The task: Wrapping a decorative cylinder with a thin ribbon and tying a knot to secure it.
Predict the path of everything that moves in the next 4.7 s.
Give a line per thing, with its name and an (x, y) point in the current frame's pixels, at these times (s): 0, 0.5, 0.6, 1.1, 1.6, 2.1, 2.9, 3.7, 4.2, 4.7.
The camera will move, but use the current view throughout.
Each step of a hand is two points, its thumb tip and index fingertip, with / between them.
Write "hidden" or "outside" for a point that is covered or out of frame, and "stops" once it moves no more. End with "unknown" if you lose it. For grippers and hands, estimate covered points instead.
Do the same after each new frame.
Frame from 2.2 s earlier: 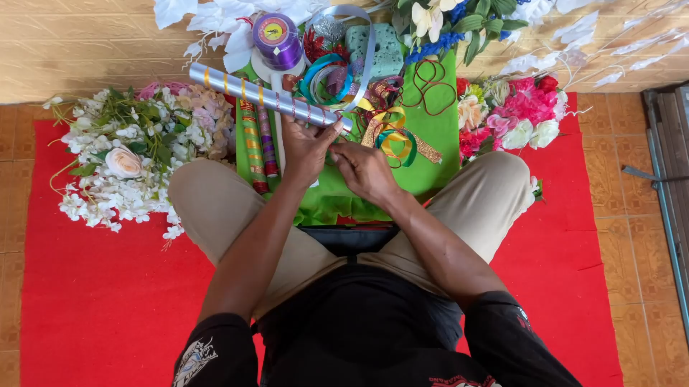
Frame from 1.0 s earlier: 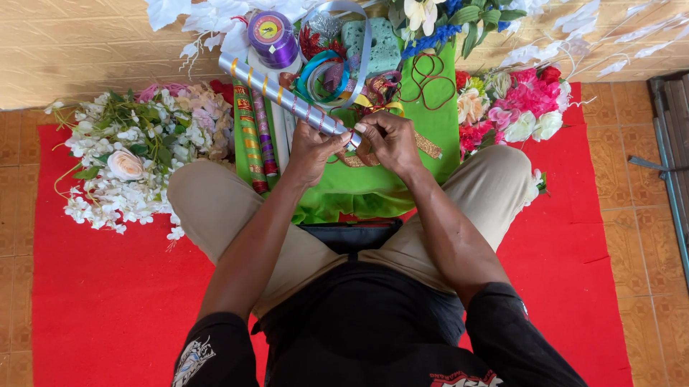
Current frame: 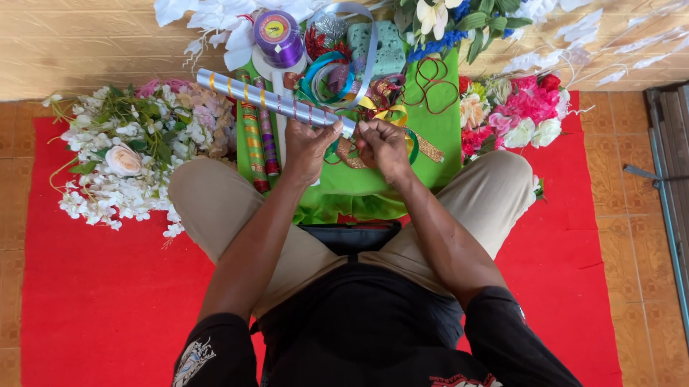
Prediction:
silver ribbon-wrapped cylinder: (276, 102) (266, 101) (275, 99) (308, 99) (319, 101) (305, 98) (320, 104) stops
thin dark red ribbon: (351, 128) (361, 125) (361, 129) (357, 137) (366, 132) (354, 141) (355, 156) (356, 154) (356, 152) (361, 149)
left hand: (342, 125)/(316, 107) (337, 119)/(309, 103) (343, 123)/(316, 106) (354, 137)/(337, 117) (359, 147)/(344, 117) (356, 136)/(334, 116) (359, 150)/(341, 122) stops
right hand: (365, 126)/(359, 134) (372, 128)/(370, 130) (369, 134)/(367, 137) (371, 118)/(371, 121) (384, 99)/(384, 106) (373, 125)/(367, 113) (362, 142)/(347, 135) (369, 139)/(366, 132) (362, 146)/(361, 148) (370, 136)/(364, 135)

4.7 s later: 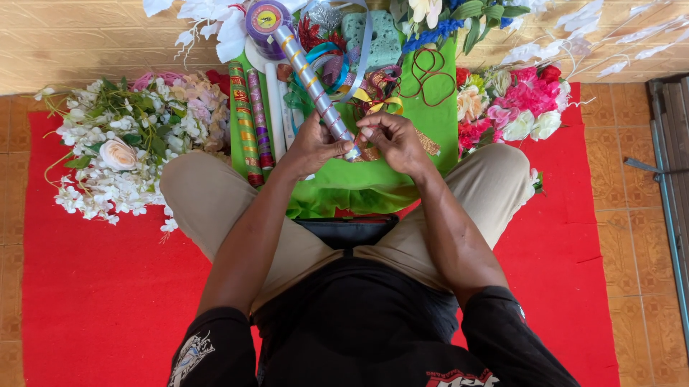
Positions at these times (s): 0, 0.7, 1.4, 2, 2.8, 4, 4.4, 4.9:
silver ribbon-wrapped cylinder: (317, 94) (308, 90) (322, 94) (318, 94) (288, 86) (274, 101) (286, 99) (288, 99)
thin dark red ribbon: (355, 142) (355, 144) (356, 148) (352, 145) (349, 132) (346, 127) (355, 131) (354, 130)
left hand: (355, 145)/(340, 115) (353, 136)/(331, 109) (356, 150)/(340, 119) (351, 151)/(341, 112) (346, 133)/(315, 86) (347, 126)/(316, 95) (354, 134)/(329, 100) (353, 136)/(333, 101)
right hand: (364, 129)/(358, 128) (364, 134)/(369, 133) (358, 143)/(360, 141) (356, 142)/(357, 139) (353, 142)/(346, 140) (356, 131)/(349, 133) (364, 122)/(360, 124) (357, 123)/(355, 134)

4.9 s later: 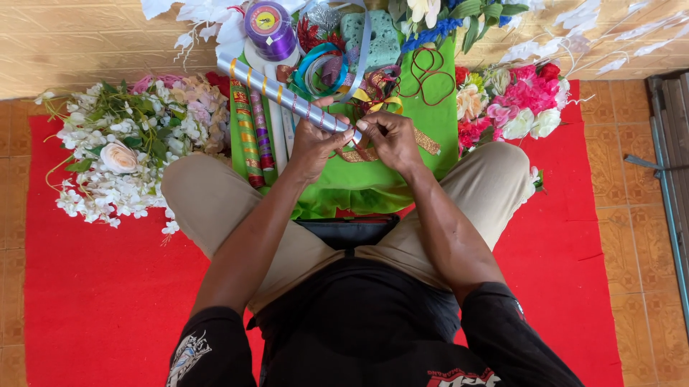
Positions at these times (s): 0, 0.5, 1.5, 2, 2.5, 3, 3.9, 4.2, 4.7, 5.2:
silver ribbon-wrapped cylinder: (289, 99) (286, 97) (284, 95) (273, 101) (269, 101) (261, 102) (272, 103) (271, 95) stops
left hand: (354, 135)/(333, 101) (350, 134)/(329, 112) (349, 132)/(331, 108) (340, 124)/(321, 105) (344, 125)/(322, 104) (336, 119)/(313, 103) (347, 128)/(324, 109) stops
right hand: (357, 122)/(355, 133) (358, 125)/(357, 135) (356, 124)/(352, 131) (341, 143)/(337, 149) (342, 149)/(345, 126) (349, 140)/(353, 109) (359, 125)/(355, 126) (356, 128)/(347, 127) (357, 129)/(350, 122) (357, 133)/(350, 134)

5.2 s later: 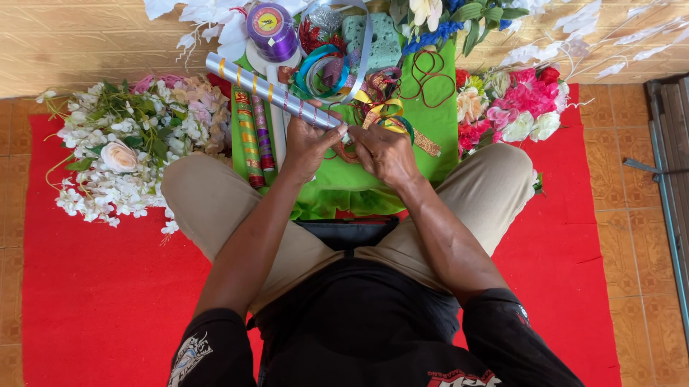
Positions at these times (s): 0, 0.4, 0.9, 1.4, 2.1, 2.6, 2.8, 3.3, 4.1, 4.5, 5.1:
silver ribbon-wrapped cylinder: (278, 97) (280, 99) (267, 101) (273, 102) (264, 105) (265, 105) (267, 103) (275, 101) (269, 102) (274, 98) (295, 91)
thin dark red ribbon: (347, 131) (346, 132) (345, 135) (348, 135) (346, 137) (333, 143) (343, 151) (348, 158) (358, 165) (359, 162) (381, 155)
left hand: (345, 129)/(322, 107) (346, 130)/(321, 106) (339, 123)/(309, 100) (347, 128)/(317, 104) (341, 122)/(307, 101) (339, 121)/(306, 99) (339, 123)/(308, 98) (346, 136)/(319, 101) (343, 131)/(314, 98) (344, 131)/(320, 101) (339, 134)/(325, 100)
right hand: (357, 134)/(350, 135) (356, 137)/(350, 137) (354, 135)/(349, 129) (354, 133)/(349, 130) (353, 138)/(346, 130) (333, 150)/(341, 137) (349, 137)/(355, 128) (357, 153)/(346, 122) (352, 136)/(348, 142) (360, 128)/(350, 127) (381, 126)/(373, 130)

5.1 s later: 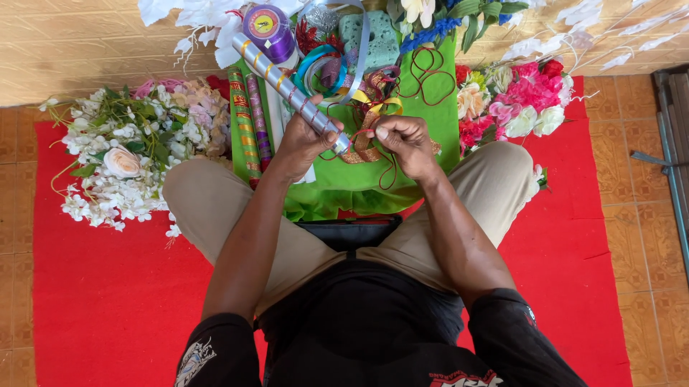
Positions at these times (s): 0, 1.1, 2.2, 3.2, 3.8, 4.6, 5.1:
silver ribbon-wrapped cylinder: (292, 92) (313, 97) (293, 91) (283, 89) (284, 90) (277, 92) (268, 101)
thin dark red ribbon: (379, 156) (374, 163) (372, 164) (371, 166) (373, 162) (364, 153) (343, 140)
left hand: (337, 135)/(322, 101) (351, 169)/(342, 107) (346, 147)/(326, 99) (345, 141)/(316, 93) (346, 140)/(316, 92) (347, 139)/(313, 87) (346, 131)/(297, 89)
right hand: (379, 126)/(371, 131) (360, 140)/(358, 148) (355, 140)/(354, 128) (352, 144)/(347, 133) (362, 131)/(359, 126) (352, 135)/(347, 137) (336, 141)/(333, 147)

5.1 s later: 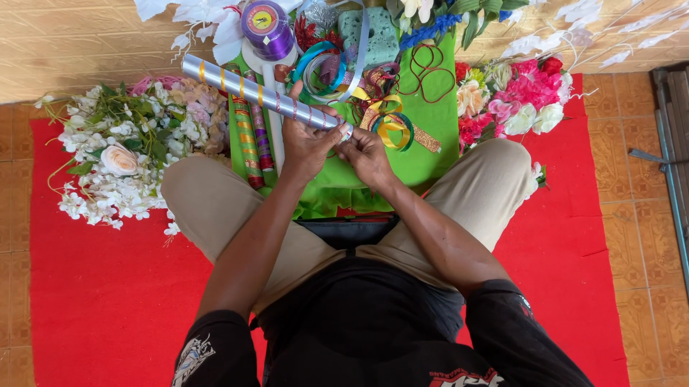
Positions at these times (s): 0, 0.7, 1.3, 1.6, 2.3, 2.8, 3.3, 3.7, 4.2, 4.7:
silver ribbon-wrapped cylinder: (267, 98) (261, 101) (276, 98) (275, 97) (258, 104) (271, 105) (283, 104) (276, 103) (273, 105) (265, 105)
thin dark red ribbon: (342, 138) (339, 132) (351, 129) (351, 128) (344, 128) (346, 130) (355, 128) (348, 130) (347, 129) (342, 127)
left hand: (345, 129)/(296, 86) (342, 122)/(292, 86) (348, 130)/(317, 94) (348, 131)/(320, 92) (331, 119)/(302, 95) (343, 127)/(319, 104) (352, 135)/(334, 110) (344, 131)/(328, 105) (344, 129)/(325, 104) (341, 127)/(318, 99)
right hand: (335, 139)/(332, 144) (338, 141)/(335, 140) (356, 120)/(357, 123) (351, 121)/(354, 127) (354, 125)/(355, 129) (349, 123)/(348, 128) (359, 113)/(361, 119) (351, 123)/(351, 133) (350, 133)/(347, 138) (351, 127)/(347, 116)

